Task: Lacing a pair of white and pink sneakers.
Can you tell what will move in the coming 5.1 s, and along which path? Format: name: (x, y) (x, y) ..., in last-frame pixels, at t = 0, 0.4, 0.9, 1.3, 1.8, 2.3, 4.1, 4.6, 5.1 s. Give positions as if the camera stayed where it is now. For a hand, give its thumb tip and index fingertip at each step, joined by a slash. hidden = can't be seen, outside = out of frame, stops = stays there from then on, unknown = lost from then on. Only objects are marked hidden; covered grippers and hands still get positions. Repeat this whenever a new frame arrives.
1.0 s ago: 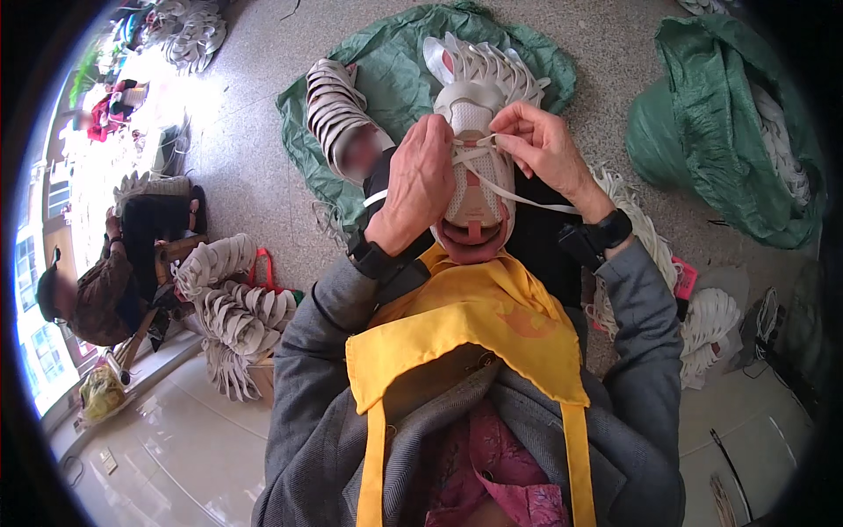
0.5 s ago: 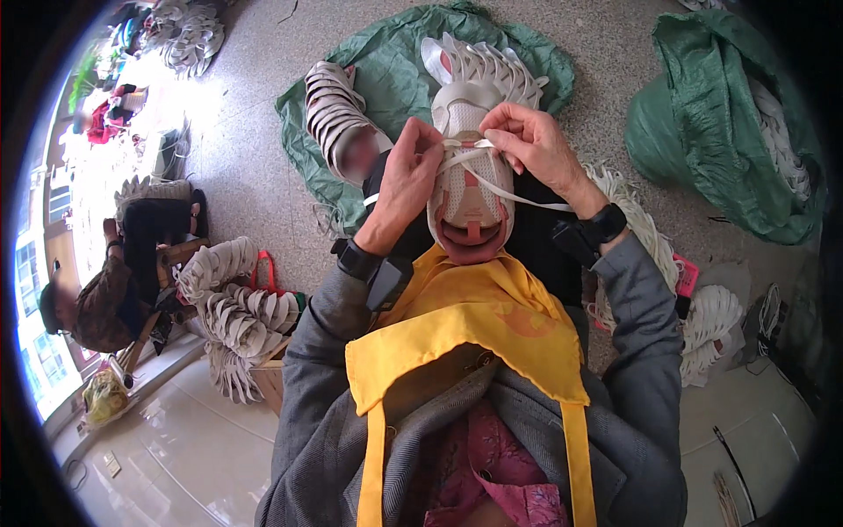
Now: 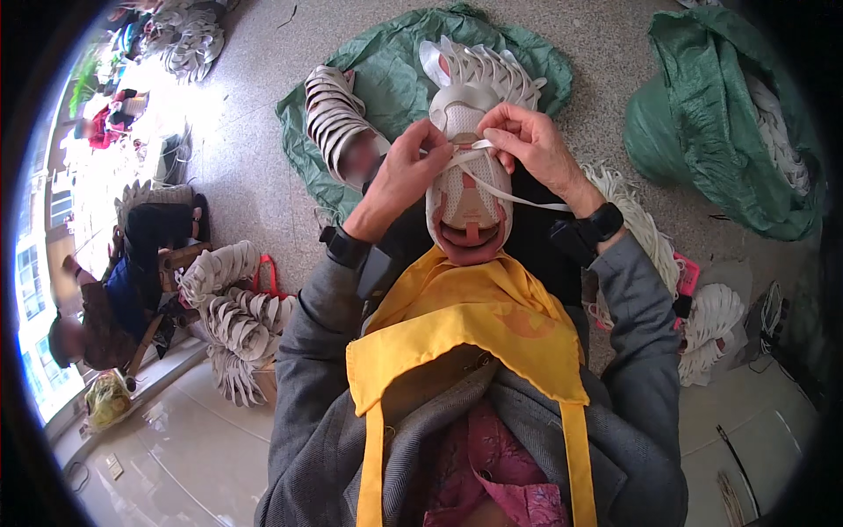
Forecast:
left hand: (450, 144)/(443, 149) (450, 137)/(445, 148) (442, 133)/(442, 145) (451, 138)/(447, 152) (447, 134)/(453, 147) (448, 148)/(441, 145) (449, 168)/(436, 163) (417, 201)/(406, 190) (412, 173)/(399, 171)
right hand: (484, 131)/(480, 132) (480, 126)/(478, 130) (476, 124)/(476, 130) (480, 123)/(478, 130) (482, 121)/(481, 128) (497, 193)/(510, 187) (495, 144)/(496, 139) (495, 162)/(496, 150) (483, 186)/(487, 172)

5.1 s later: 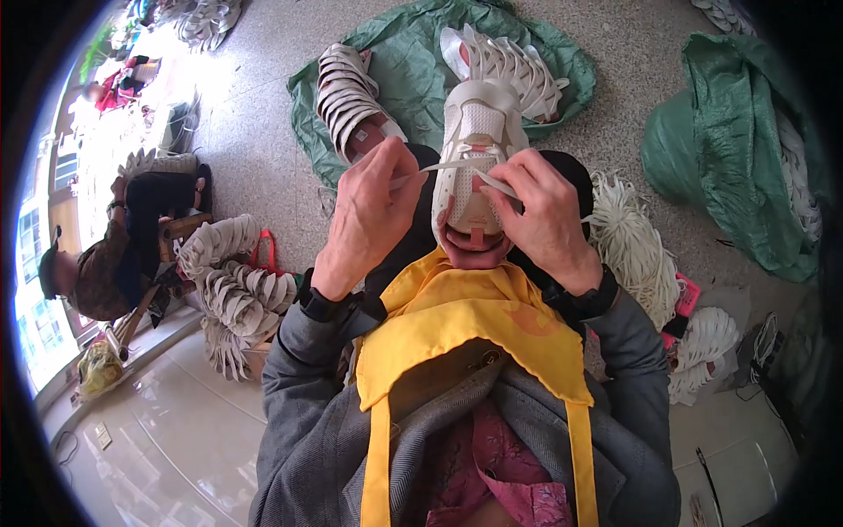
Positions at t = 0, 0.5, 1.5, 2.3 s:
white shoelace: (474, 165) (464, 145) (475, 160) (476, 160)
left hand: (420, 170)/(407, 168) (436, 134)/(422, 130) (407, 189)/(395, 184) (433, 175)/(425, 169)
right hand: (493, 190)/(499, 176) (484, 168)/(485, 157) (533, 195)/(531, 191) (510, 177)/(512, 169)

